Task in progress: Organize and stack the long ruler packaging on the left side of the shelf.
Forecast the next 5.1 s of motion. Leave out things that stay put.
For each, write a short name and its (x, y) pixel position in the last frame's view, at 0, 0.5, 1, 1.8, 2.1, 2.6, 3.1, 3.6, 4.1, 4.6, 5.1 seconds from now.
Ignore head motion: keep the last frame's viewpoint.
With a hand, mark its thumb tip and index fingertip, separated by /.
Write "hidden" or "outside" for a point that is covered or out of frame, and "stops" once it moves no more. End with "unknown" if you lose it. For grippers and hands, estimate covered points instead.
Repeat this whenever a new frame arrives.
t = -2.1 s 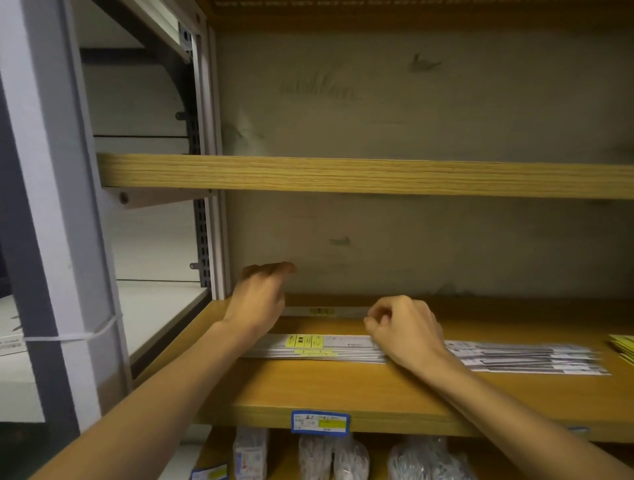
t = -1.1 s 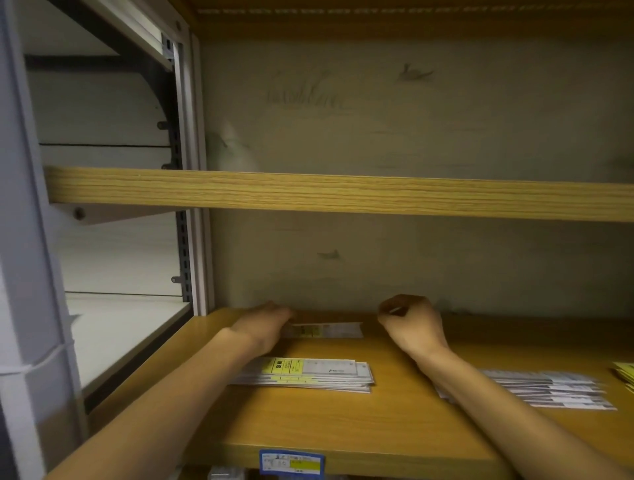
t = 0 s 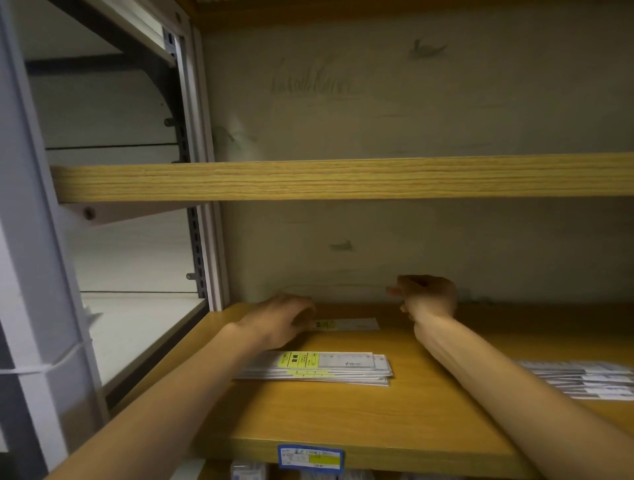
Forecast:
long ruler packet with yellow label: (325, 289) (330, 287) (328, 291) (302, 314) (290, 340) (277, 355) (277, 363) (277, 363) (277, 363) hidden hidden
long ruler packet with yellow label: (315, 325) (315, 325) (317, 317) (290, 289) (283, 290) (279, 298) (283, 310) (292, 310) (280, 349) (299, 357) (299, 357)
left hand: (315, 321)/(317, 312) (315, 321)/(319, 317) (313, 310)/(318, 302) (274, 297)/(286, 284) (271, 299)/(283, 284) (267, 309)/(279, 294) (269, 319)/(283, 302) (259, 310)/(272, 290) (237, 317)/(259, 298) (254, 319)/(265, 304) (291, 314)/(292, 310)
right hand: (400, 278)/(398, 281) (403, 276)/(401, 279) (399, 279)/(399, 281) (396, 307)/(395, 311) (388, 312)/(387, 315) (377, 332)/(386, 326) (384, 295)/(396, 295) (398, 307)/(399, 308) (378, 320)/(372, 321) (378, 323)/(378, 325) (398, 308)/(392, 311)

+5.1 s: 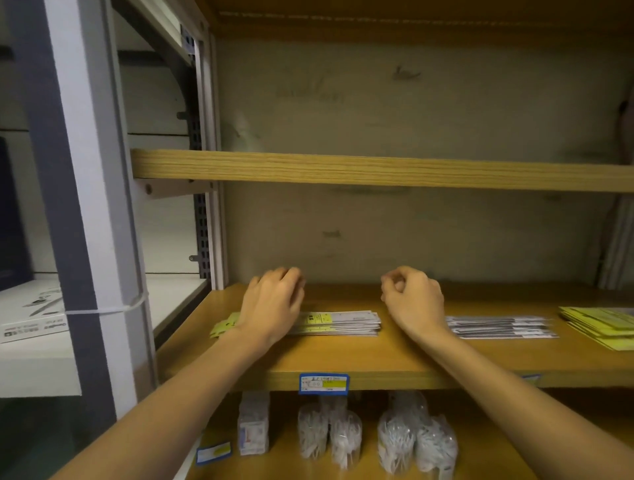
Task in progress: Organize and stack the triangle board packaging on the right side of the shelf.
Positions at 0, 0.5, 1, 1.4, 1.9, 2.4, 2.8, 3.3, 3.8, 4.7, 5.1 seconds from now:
stack of yellow and white triangle ruler packets: (616, 326) (616, 326) (616, 326) (616, 326) (616, 326) (616, 326) (616, 326) (616, 326) (631, 329) outside outside
left hand: (302, 281)/(300, 280) (323, 288)/(320, 281) (370, 281)/(361, 265) (441, 308)/(406, 291) (506, 305)/(455, 265) outside/(566, 273) outside/(616, 279) outside/(599, 292) outside/(594, 301) outside/(613, 284) outside/(615, 291)
right hand: (386, 276)/(381, 279) (393, 284)/(396, 280) (433, 280)/(437, 265) (477, 302)/(477, 272) (532, 312)/(531, 262) outside outside outside outside/(614, 300) outside/(633, 289) outside

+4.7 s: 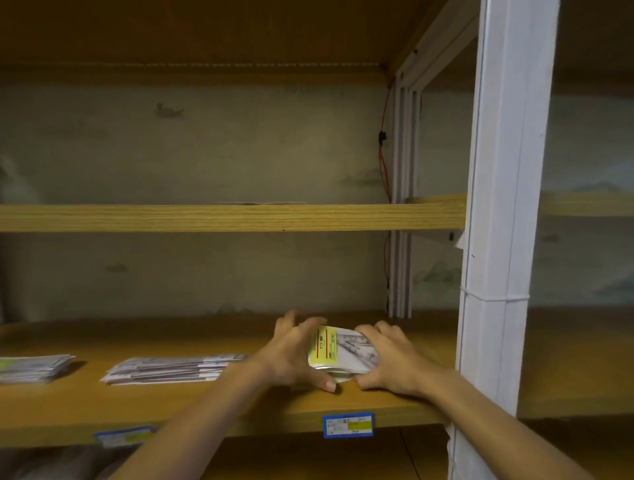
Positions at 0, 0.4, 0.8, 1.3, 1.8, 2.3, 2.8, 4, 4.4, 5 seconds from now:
stack of yellow and white triangle ruler packets: (347, 351) (345, 345) (345, 346) (340, 349) (340, 349) (338, 339) (340, 338) (340, 345) stops
left hand: (337, 384)/(327, 316) (330, 328)/(313, 324) (331, 345)/(316, 326) (330, 353)/(313, 325) (333, 365)/(320, 327) (326, 352)/(311, 312) (317, 363)/(323, 326) (312, 355)/(291, 323) (312, 358)/(299, 325) (322, 356)/(305, 324)
right hand: (350, 377)/(350, 320) (351, 371)/(361, 310) (354, 374)/(373, 311) (356, 375)/(372, 313) (354, 372)/(374, 312) (348, 377)/(382, 296) (347, 363)/(402, 291) (360, 345)/(392, 307) (370, 345)/(382, 312) (364, 341)/(377, 313)

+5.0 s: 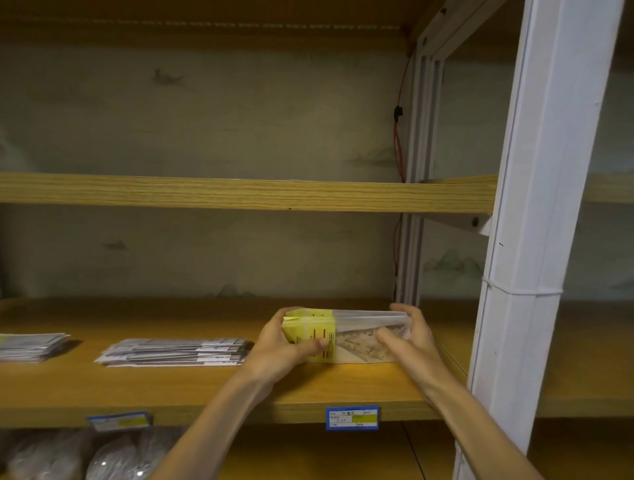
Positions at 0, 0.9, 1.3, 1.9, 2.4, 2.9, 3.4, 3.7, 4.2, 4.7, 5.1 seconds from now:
stack of yellow and white triangle ruler packets: (346, 336) (346, 336) (345, 336) (348, 337) (346, 332) (345, 334) (344, 343) (341, 353) (347, 354) stops
left hand: (326, 346)/(309, 311) (300, 309)/(308, 316) (292, 303)/(304, 325) (326, 345)/(309, 314) (322, 345)/(307, 314) (323, 347)/(307, 319) (317, 347)/(299, 305) (340, 362)/(325, 312) (345, 373)/(341, 314) (345, 380)/(346, 337) (342, 381)/(344, 336)
right hand: (371, 331)/(386, 302) (372, 330)/(380, 313) (373, 330)/(379, 313) (377, 328)/(383, 312) (370, 340)/(388, 300) (368, 343)/(385, 303) (363, 347)/(373, 332) (359, 353)/(372, 341) (368, 344)/(383, 315) (393, 383)/(357, 336) (390, 379)/(362, 343)

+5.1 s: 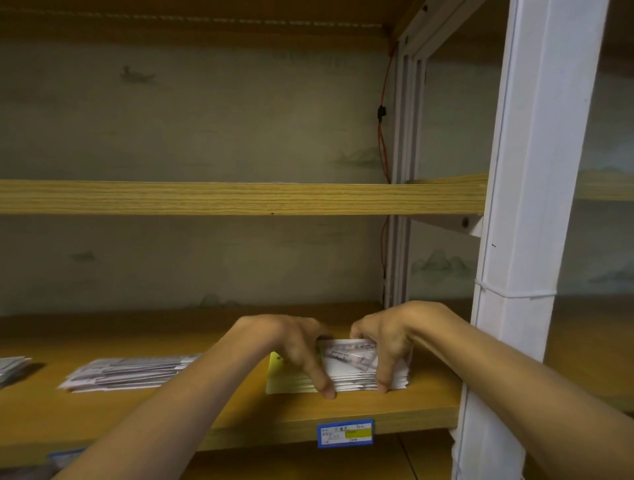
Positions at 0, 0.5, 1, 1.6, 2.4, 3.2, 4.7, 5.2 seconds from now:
stack of yellow and white triangle ruler packets: (338, 364) (336, 365) (336, 366) (337, 367) (337, 368) (337, 368) (338, 371) (336, 339)
left hand: (333, 394)/(334, 344) (319, 396)/(330, 349) (295, 395)/(328, 347) (303, 393)/(321, 352) (297, 395)/(317, 351) (305, 398)/(320, 348) (312, 405)/(317, 355) (323, 344)/(293, 309)
right hand: (384, 389)/(353, 351) (382, 390)/(353, 352) (388, 395)/(348, 337) (386, 390)/(351, 354) (383, 392)/(351, 356) (382, 393)/(351, 354) (381, 399)/(353, 357) (365, 358)/(353, 296)

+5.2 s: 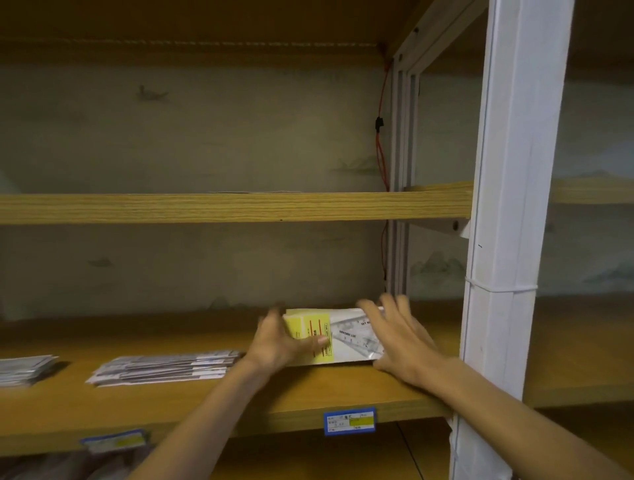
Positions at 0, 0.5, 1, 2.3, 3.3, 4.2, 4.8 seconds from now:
stack of yellow and white triangle ruler packets: (340, 336) (339, 335) (343, 338) (345, 344) (336, 336) (340, 355) (340, 363)
left hand: (327, 339)/(299, 308) (319, 333)/(306, 319) (328, 351)/(307, 317) (328, 349)/(304, 321) (319, 341)/(295, 318) (343, 383)/(332, 326) (344, 382)/(336, 336)
right hand: (366, 353)/(354, 295) (344, 367)/(355, 295) (366, 349)/(394, 291) (372, 333)/(386, 315) (355, 334)/(369, 316) (355, 347)/(365, 344) (357, 351)/(378, 351)

